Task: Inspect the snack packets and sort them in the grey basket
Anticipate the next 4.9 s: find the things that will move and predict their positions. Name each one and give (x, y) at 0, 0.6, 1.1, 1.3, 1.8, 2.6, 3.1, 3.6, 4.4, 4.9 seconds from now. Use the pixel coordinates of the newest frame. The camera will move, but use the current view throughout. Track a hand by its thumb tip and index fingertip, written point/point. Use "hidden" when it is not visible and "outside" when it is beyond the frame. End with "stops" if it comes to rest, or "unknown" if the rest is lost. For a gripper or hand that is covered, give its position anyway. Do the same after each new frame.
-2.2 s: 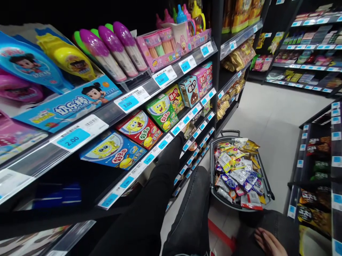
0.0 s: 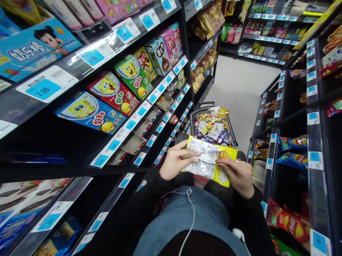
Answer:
yellow pineapple candy packet: (209, 161) (210, 166) (212, 165) (216, 164) (211, 165) (209, 164) (212, 165) (205, 162) (202, 157) (206, 159)
left hand: (199, 160)/(201, 156) (192, 165)/(197, 162) (185, 156)/(191, 154) (197, 176)/(202, 152) (199, 159)/(196, 164) (195, 157)/(195, 144) (197, 162)/(200, 157) (183, 148)/(186, 158) (189, 144)/(191, 151) (186, 153)/(190, 155)
right hand: (219, 165)/(215, 164) (223, 165)/(219, 168) (222, 169)/(221, 170) (227, 165)/(225, 169) (222, 166)/(225, 172) (225, 162)/(232, 142) (229, 161)/(225, 159) (221, 159)/(217, 156) (218, 152)/(211, 150) (227, 169)/(221, 164)

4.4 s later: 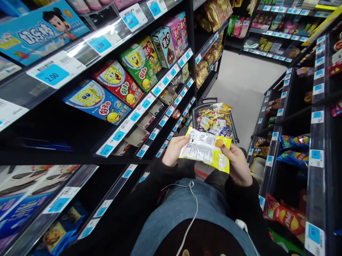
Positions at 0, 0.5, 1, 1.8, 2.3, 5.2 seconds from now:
yellow pineapple candy packet: (207, 149) (211, 150) (211, 145) (215, 152) (216, 148) (216, 124)
left hand: (194, 136)/(196, 143) (191, 144)/(195, 146) (193, 147)/(185, 123) (188, 156)/(200, 139) (198, 142)/(196, 145) unknown
right hand: (223, 144)/(215, 143) (231, 160)/(225, 156) (237, 162)/(231, 156) (239, 158)/(238, 151) (237, 146)/(237, 141) (223, 154)/(220, 154)

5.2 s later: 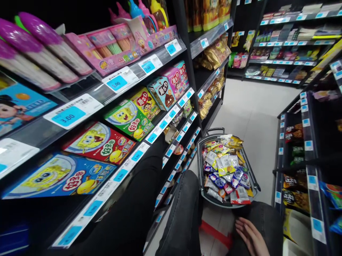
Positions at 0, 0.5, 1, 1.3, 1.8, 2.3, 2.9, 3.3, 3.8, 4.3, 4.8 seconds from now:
yellow pineapple candy packet: hidden hidden (168, 136) (197, 177) outside outside outside outside outside outside outside
right hand: (246, 225)/(240, 222) (246, 221)/(241, 217) (244, 222)/(241, 218) (236, 220)/(226, 213) outside outside outside outside outside outside outside

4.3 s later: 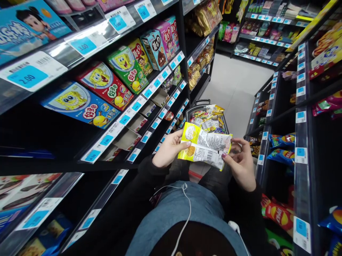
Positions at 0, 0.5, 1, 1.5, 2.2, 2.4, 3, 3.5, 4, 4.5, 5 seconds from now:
yellow pineapple candy packet: (205, 146) (204, 147) (201, 137) (207, 149) (207, 168) (211, 162) (208, 150) (203, 148) (204, 150) (195, 164) (203, 152)
left hand: (195, 145)/(196, 134) (194, 141)/(196, 127) (200, 149)/(198, 139) (197, 154)/(197, 139) (190, 152)/(195, 153) (192, 156)/(194, 139) (184, 145)/(184, 146) (181, 141)/(182, 141) (186, 139)/(185, 143) (185, 136)/(202, 146) (190, 151)/(190, 131)
right hand: (223, 155)/(232, 142) (215, 159)/(213, 148) (209, 155)/(207, 148) (215, 146)/(215, 141) (221, 166)/(210, 171) (226, 160)/(218, 167) (221, 147)/(221, 147) (217, 146)/(217, 146) (218, 142)/(217, 142) (198, 189)/(188, 189) (220, 162)/(225, 147)

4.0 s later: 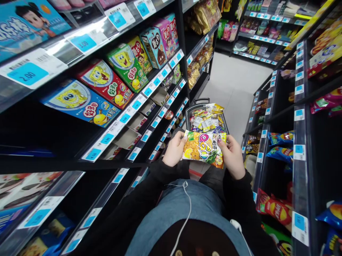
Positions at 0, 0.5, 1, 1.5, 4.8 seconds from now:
yellow pineapple candy packet: (205, 148) (196, 161) (204, 150) (203, 150) (207, 124)
left hand: (187, 136)/(186, 140) (186, 133)/(203, 144) (191, 147)/(191, 128) (196, 153)/(197, 147) unknown
right hand: (218, 139)/(217, 139) (200, 184)/(191, 184) (221, 158)/(226, 144) (214, 155)/(212, 152) (208, 155)/(206, 156)

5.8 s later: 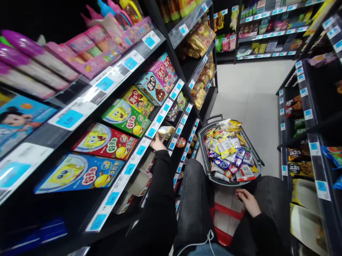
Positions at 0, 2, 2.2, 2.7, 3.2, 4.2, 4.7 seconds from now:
yellow pineapple candy packet: (165, 132) (235, 187) (234, 188) (235, 189) (234, 190) (238, 195) (234, 193)
left hand: (159, 131)/(157, 129) (227, 196)/(218, 168) (228, 196)/(227, 177) (228, 190)/(228, 182) (226, 183)/(224, 186) (226, 186)/(230, 188) (229, 191)/(228, 179)
right hand: (238, 192)/(237, 192) (247, 189)/(248, 176) (247, 193)/(247, 182) (245, 194)/(245, 189) (242, 188)/(247, 192) (247, 193)/(247, 185) (247, 200)/(245, 200)

